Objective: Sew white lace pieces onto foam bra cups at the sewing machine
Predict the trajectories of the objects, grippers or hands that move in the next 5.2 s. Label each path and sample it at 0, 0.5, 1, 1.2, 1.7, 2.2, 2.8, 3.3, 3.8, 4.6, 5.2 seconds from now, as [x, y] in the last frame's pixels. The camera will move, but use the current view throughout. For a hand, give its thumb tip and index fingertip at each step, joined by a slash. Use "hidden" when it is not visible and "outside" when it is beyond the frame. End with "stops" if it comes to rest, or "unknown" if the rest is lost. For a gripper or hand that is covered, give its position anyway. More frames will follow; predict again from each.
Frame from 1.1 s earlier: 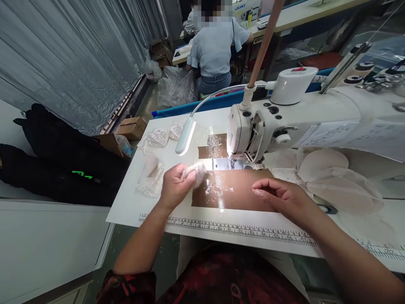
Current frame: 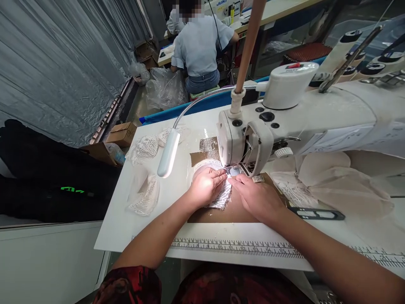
foam bra cup with white lace: [214, 182] [211, 180] [212, 182] [212, 181] [210, 175] [177, 193] [177, 196] [173, 196] [157, 199] stops
foam bra cup with white lace: [144, 193] [144, 193] [144, 193] [144, 193] [144, 193] [144, 193] [129, 212] [219, 237] [273, 213] [225, 248] [241, 251]
left hand: [225, 183]/[230, 178] [221, 217]/[227, 216] [225, 181]/[229, 178] [224, 181]/[229, 177] [221, 181]/[225, 170] [174, 185]/[169, 174] [112, 221]/[121, 209] [182, 221]/[185, 203] [198, 244]/[191, 208] [212, 255]/[214, 222] [205, 240]/[211, 229]
right hand: [244, 187]/[230, 182] [246, 185]/[233, 182] [242, 187]/[230, 183] [243, 187]/[230, 182] [242, 187]/[228, 179] [238, 186]/[230, 178] [232, 219]/[223, 203] [220, 237]/[214, 212] [234, 249]/[232, 242] [224, 262]/[221, 255] [256, 270]/[259, 275]

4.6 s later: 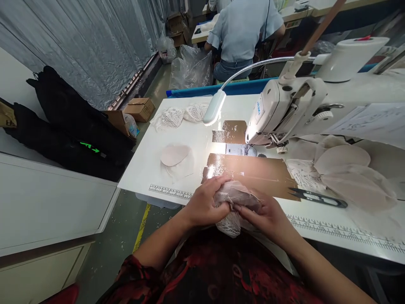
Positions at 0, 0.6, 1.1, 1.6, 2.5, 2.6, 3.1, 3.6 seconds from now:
foam bra cup with white lace: [234, 203] [249, 206] [249, 216] [250, 213] [230, 202] [235, 207] [237, 208] [232, 208]
left hand: [225, 202]/[233, 178] [220, 192]/[225, 188] [228, 216]/[227, 181] [228, 213]/[231, 191] [234, 210]/[235, 193] [233, 209]/[235, 198] [220, 205]/[217, 174] [234, 208]/[232, 198]
right hand: [236, 206]/[233, 203] [268, 208]/[270, 209] [243, 204]/[243, 206] [254, 191]/[251, 173] [243, 196]/[248, 203] [248, 196]/[253, 203] [244, 204]/[246, 207] [239, 196]/[243, 204]

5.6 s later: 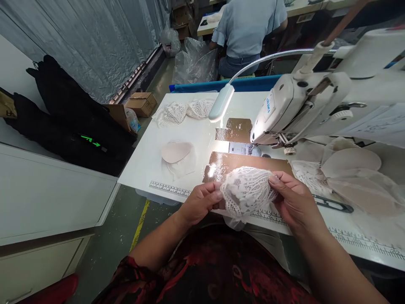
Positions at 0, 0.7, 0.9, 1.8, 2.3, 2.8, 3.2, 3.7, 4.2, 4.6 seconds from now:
foam bra cup with white lace: [247, 193] [253, 210] [243, 211] [244, 205] [246, 203] [230, 178] [226, 152] [234, 154] [233, 148] [232, 147]
left hand: [225, 195]/[231, 192] [220, 193]/[224, 172] [246, 201]/[243, 197] [246, 189]/[245, 189] [251, 185]/[250, 186] [214, 150]/[208, 157] [240, 160]/[239, 165] [253, 165]/[251, 169] [248, 158]/[253, 155] [243, 156]/[252, 152]
right hand: [268, 176]/[265, 180] [254, 191]/[258, 197] [247, 196]/[249, 200] [248, 188]/[246, 185] [252, 182]/[253, 189] [267, 175]/[263, 175] [269, 164]/[259, 167] [259, 169]/[250, 167] [263, 164]/[252, 156] [266, 162]/[253, 156]

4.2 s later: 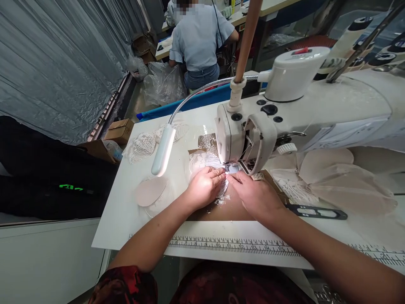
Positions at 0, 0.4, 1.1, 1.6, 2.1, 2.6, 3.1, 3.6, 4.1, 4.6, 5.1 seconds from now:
foam bra cup with white lace: [208, 173] [207, 172] [212, 190] [224, 212] [218, 201] [214, 191] [209, 192] stops
left hand: [224, 182]/[229, 176] [220, 180]/[228, 172] [211, 202]/[225, 203] [226, 197]/[230, 188] [220, 188]/[229, 176] [224, 196]/[224, 191] [223, 195]/[220, 197] [217, 194]/[218, 197] [219, 201]/[230, 198] [219, 203]/[234, 198] [220, 203]/[232, 191]
right hand: [242, 183]/[230, 176] [244, 182]/[230, 176] [241, 187]/[230, 181] [242, 188]/[229, 182] [243, 183]/[232, 180] [245, 185]/[236, 183] [245, 190]/[235, 190] [241, 196]/[228, 193] [262, 210]/[237, 202] [256, 207]/[235, 202] [255, 206]/[235, 200]

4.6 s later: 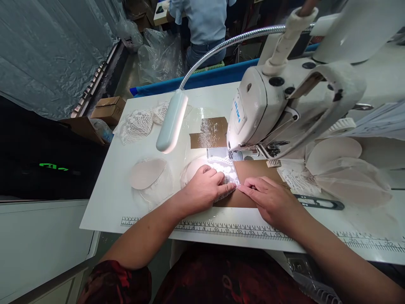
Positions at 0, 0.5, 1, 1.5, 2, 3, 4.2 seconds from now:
foam bra cup with white lace: [211, 176] [210, 176] [209, 174] [206, 158] [204, 151] [213, 179] [212, 166]
left hand: [221, 189]/[236, 185] [222, 190]/[235, 178] [220, 184]/[232, 173] [221, 171]/[231, 166] [217, 161]/[229, 156] [225, 172]/[217, 173] [222, 171]/[231, 163]
right hand: [259, 195]/[237, 189] [257, 193]/[237, 187] [252, 188]/[237, 187] [246, 175]/[235, 175] [246, 171]/[230, 164] [248, 170]/[232, 167] [243, 170]/[230, 164]

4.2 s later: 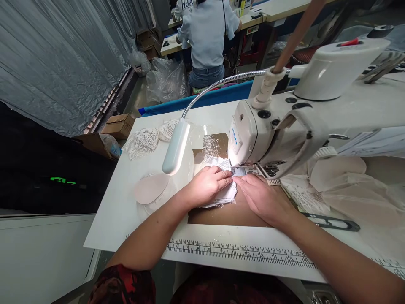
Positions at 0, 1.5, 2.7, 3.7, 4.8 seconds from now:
foam bra cup with white lace: [215, 182] [211, 173] [213, 173] [213, 169] [211, 160]
left hand: [225, 187]/[235, 179] [227, 192]/[234, 185] [232, 191]/[229, 189] [230, 192]/[233, 185] [225, 182]/[228, 173]

